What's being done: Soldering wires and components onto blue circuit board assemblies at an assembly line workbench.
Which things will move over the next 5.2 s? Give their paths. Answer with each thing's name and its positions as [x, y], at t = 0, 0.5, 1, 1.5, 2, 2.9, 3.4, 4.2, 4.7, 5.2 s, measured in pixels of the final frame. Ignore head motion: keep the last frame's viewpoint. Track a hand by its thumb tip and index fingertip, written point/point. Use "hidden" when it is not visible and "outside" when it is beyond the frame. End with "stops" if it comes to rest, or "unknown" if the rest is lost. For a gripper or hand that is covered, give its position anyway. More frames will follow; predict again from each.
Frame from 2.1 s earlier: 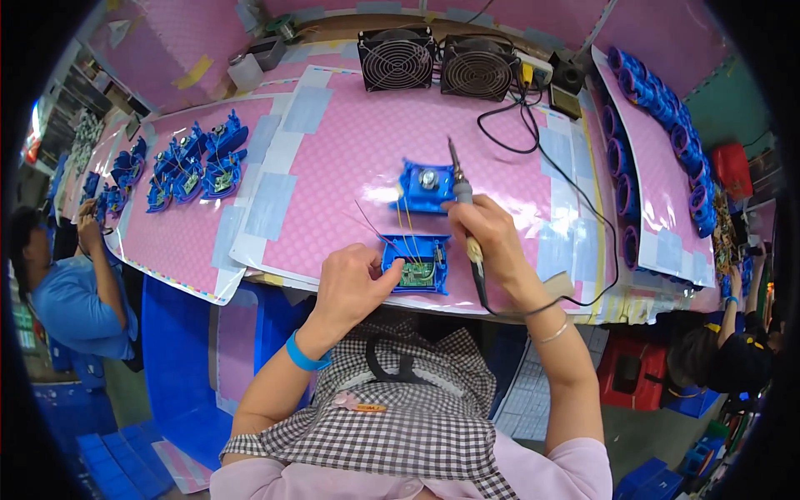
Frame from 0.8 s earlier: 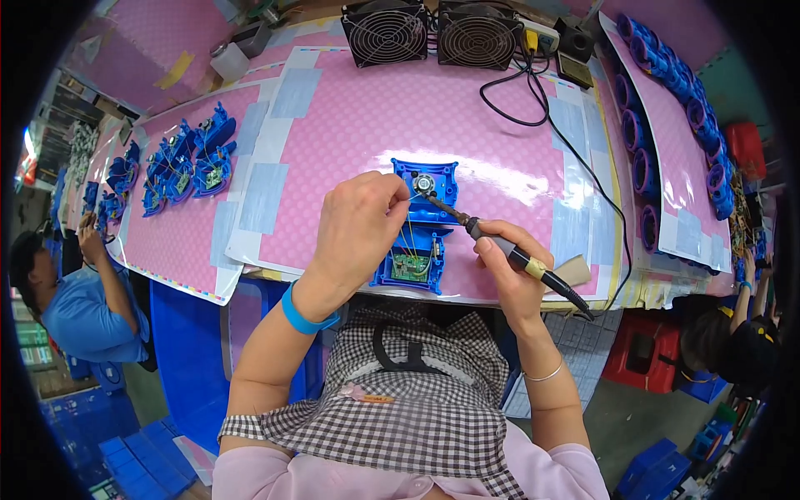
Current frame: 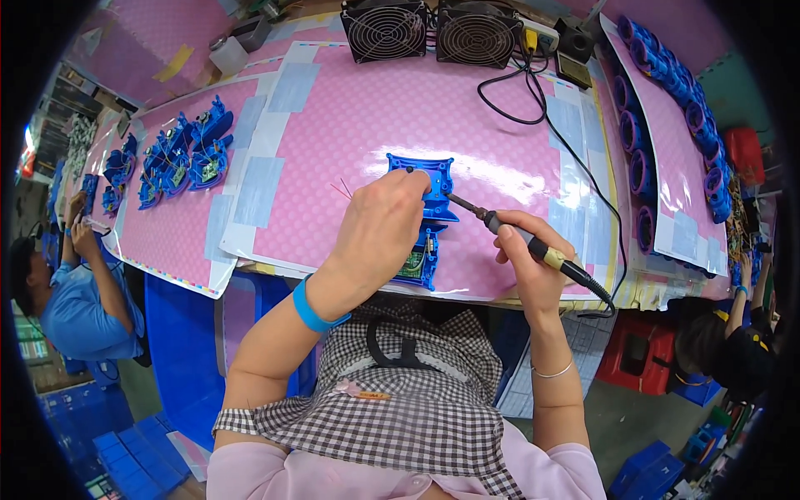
soldering iron: [516, 236] [510, 235] [521, 233] [516, 236] [515, 238] [519, 245] [510, 241] [520, 244] [511, 243] [491, 235]
left hand: [416, 203]/[420, 188] [422, 196]/[424, 185] [338, 202]/[333, 200] [359, 222]/[349, 225] [423, 204]/[420, 195] [420, 203]/[419, 196] unknown
right hand: [503, 230]/[500, 213] [495, 229]/[494, 212] [508, 226]/[506, 210] [504, 231]/[503, 214] [501, 232]/[499, 215] [507, 240]/[506, 221] [496, 235]/[495, 218] [511, 237]/[510, 218] [497, 237]/[495, 217] [477, 230]/[476, 210]

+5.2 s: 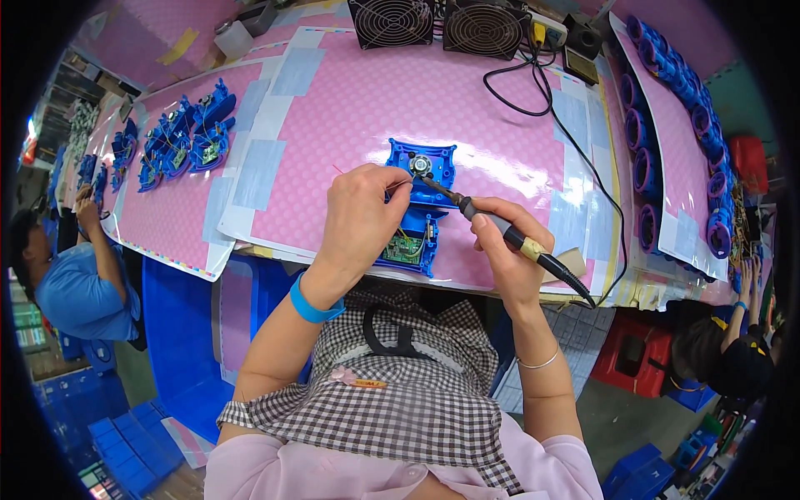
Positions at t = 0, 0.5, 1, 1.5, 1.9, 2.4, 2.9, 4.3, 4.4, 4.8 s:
soldering iron: [492, 224] [526, 226] [504, 234] [528, 230] [445, 227] [262, 180] [724, 256] [520, 196] [509, 185] [544, 231]
blue housing half with speaker: [421, 171] [421, 171] [421, 171] [421, 171] [421, 171] [249, 98] stops
blue housing half with wired circuit board: [408, 242] [408, 242] [408, 242] [408, 242] [400, 242] [225, 130] [242, 143] stops
blue housing half with speaker: hidden hidden hidden hidden hidden hidden [726, 237] [450, 150] [458, 149] [437, 169]
blue housing half with wired circuit board: hidden hidden hidden hidden hidden hidden [712, 244] [413, 260] [418, 258] [416, 237]
left hand: [405, 187]/[404, 178] [405, 185]/[404, 177] [406, 183]/[403, 180] [410, 183]/[407, 176] [286, 190]/[294, 213] [243, 215]/[252, 200] [275, 190]/[295, 176] [391, 267]/[362, 270] [397, 259]/[371, 264] [356, 187]/[355, 195]
right hand: [478, 217]/[478, 198] [513, 223]/[513, 205] [490, 227]/[490, 210] [515, 226]/[513, 209] [414, 275]/[432, 244] [244, 158]/[254, 133] [718, 239]/[725, 243] [488, 187]/[512, 188] [488, 192]/[500, 190] [511, 238]/[523, 221]

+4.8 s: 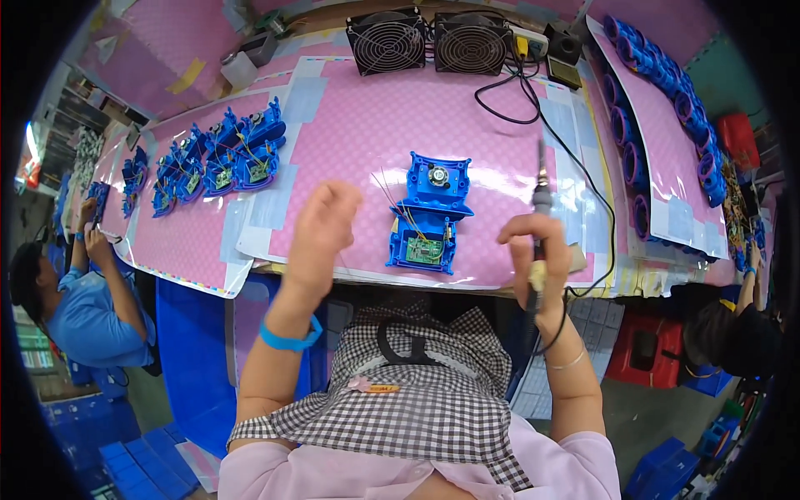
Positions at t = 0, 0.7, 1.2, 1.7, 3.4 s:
soldering iron: [540, 227] [506, 232] [517, 237] [520, 233] hidden
left hand: [368, 202]/[367, 209] [400, 196]/[406, 188] [406, 194]/[411, 184] [427, 194]/[432, 179] [439, 201]/[437, 192]
right hand: [511, 237]/[521, 221] [493, 226]/[489, 212] [505, 232]/[500, 220] [507, 229]/[503, 216] unknown

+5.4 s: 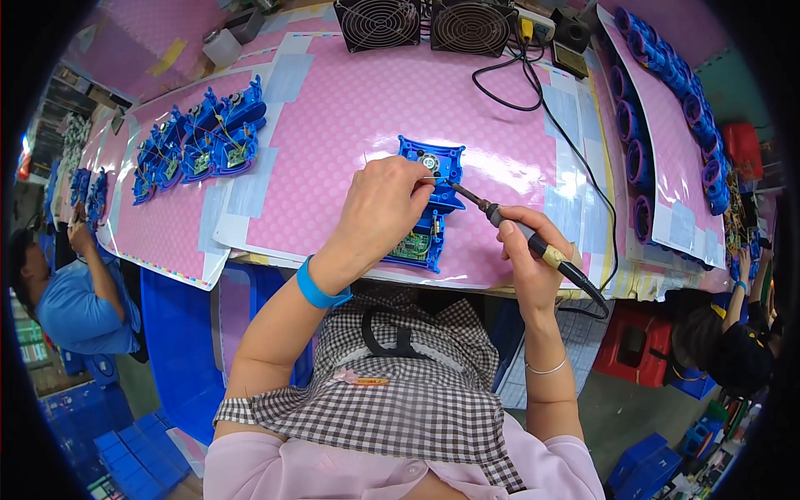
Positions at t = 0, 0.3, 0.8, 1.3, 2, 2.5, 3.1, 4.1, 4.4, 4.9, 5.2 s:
soldering iron: [516, 230] [523, 233] [511, 231] [517, 232] [525, 232] [513, 228] [514, 228] [552, 233] [559, 239] [520, 231] [549, 239]
left hand: [427, 187]/[424, 180] [419, 183]/[417, 176] [407, 179]/[401, 169] [413, 180]/[410, 172] [414, 180]/[410, 170] [427, 188]/[423, 182] [427, 188]/[422, 178] [427, 187]/[422, 181] [427, 185]/[422, 183] [359, 172]/[347, 154] [359, 186]/[357, 172]

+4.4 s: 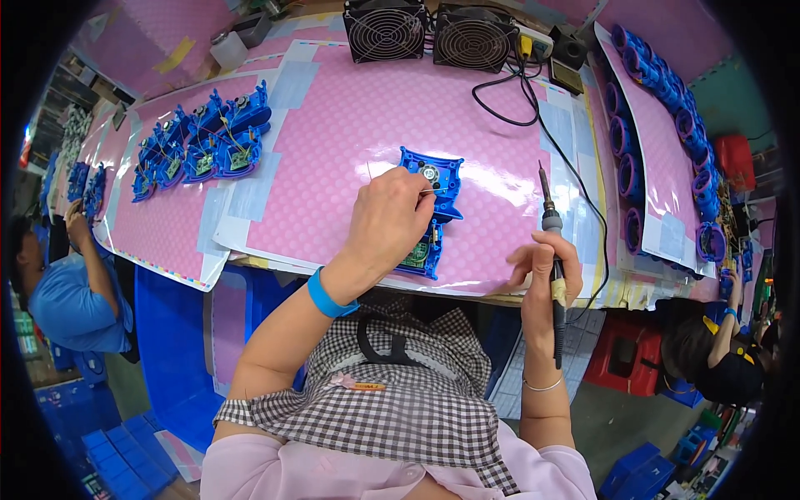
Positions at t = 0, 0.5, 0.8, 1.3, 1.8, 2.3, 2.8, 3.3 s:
soldering iron: [554, 247] [517, 240] [544, 247] [511, 242] [509, 241] [514, 241] [543, 234] [552, 246]
left hand: [428, 194]/[423, 193] [364, 179]/[353, 161] [363, 193]/[361, 180] [428, 189]/[425, 177] [428, 199]/[425, 188] [429, 199]/[425, 189] [429, 197]/[427, 188] [399, 233]/[437, 189]
right hand: [543, 245]/[532, 237] [467, 253]/[497, 251] [566, 256]/[535, 216] [501, 230]/[500, 214] [501, 228]/[497, 213] [508, 229]/[504, 214] [530, 229]/[536, 208] [531, 243]/[530, 227]

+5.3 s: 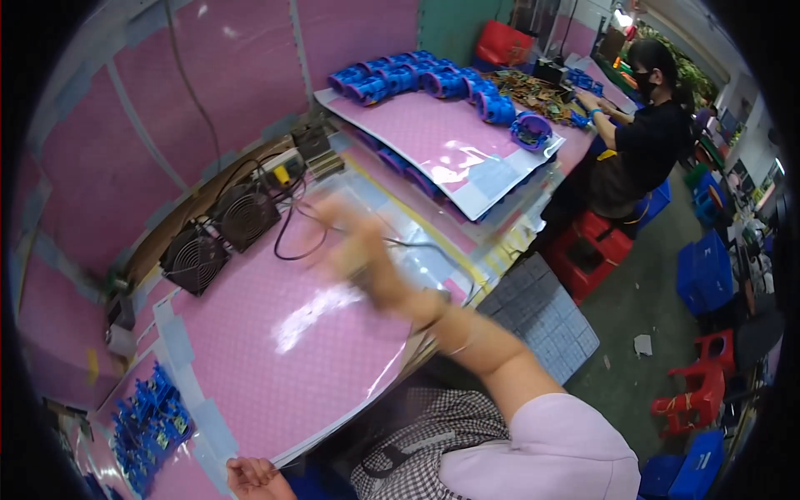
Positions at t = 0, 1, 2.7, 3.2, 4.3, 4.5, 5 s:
soldering iron: [354, 265] [360, 301] [380, 338] [379, 336] [383, 329] [384, 328] [391, 323]
blue housing half with speaker: hidden [316, 323] [309, 342] stops
left hand: [225, 464]/[232, 456] [276, 405]/[279, 411] [287, 374]/[287, 367] [288, 375]/[287, 368] [310, 359]/[304, 346] [302, 358]/[297, 348] [292, 379]/[290, 380]
right hand: [299, 265]/[305, 240] [345, 323]/[347, 301] [369, 341]/[358, 334] [367, 339]/[358, 332] unknown

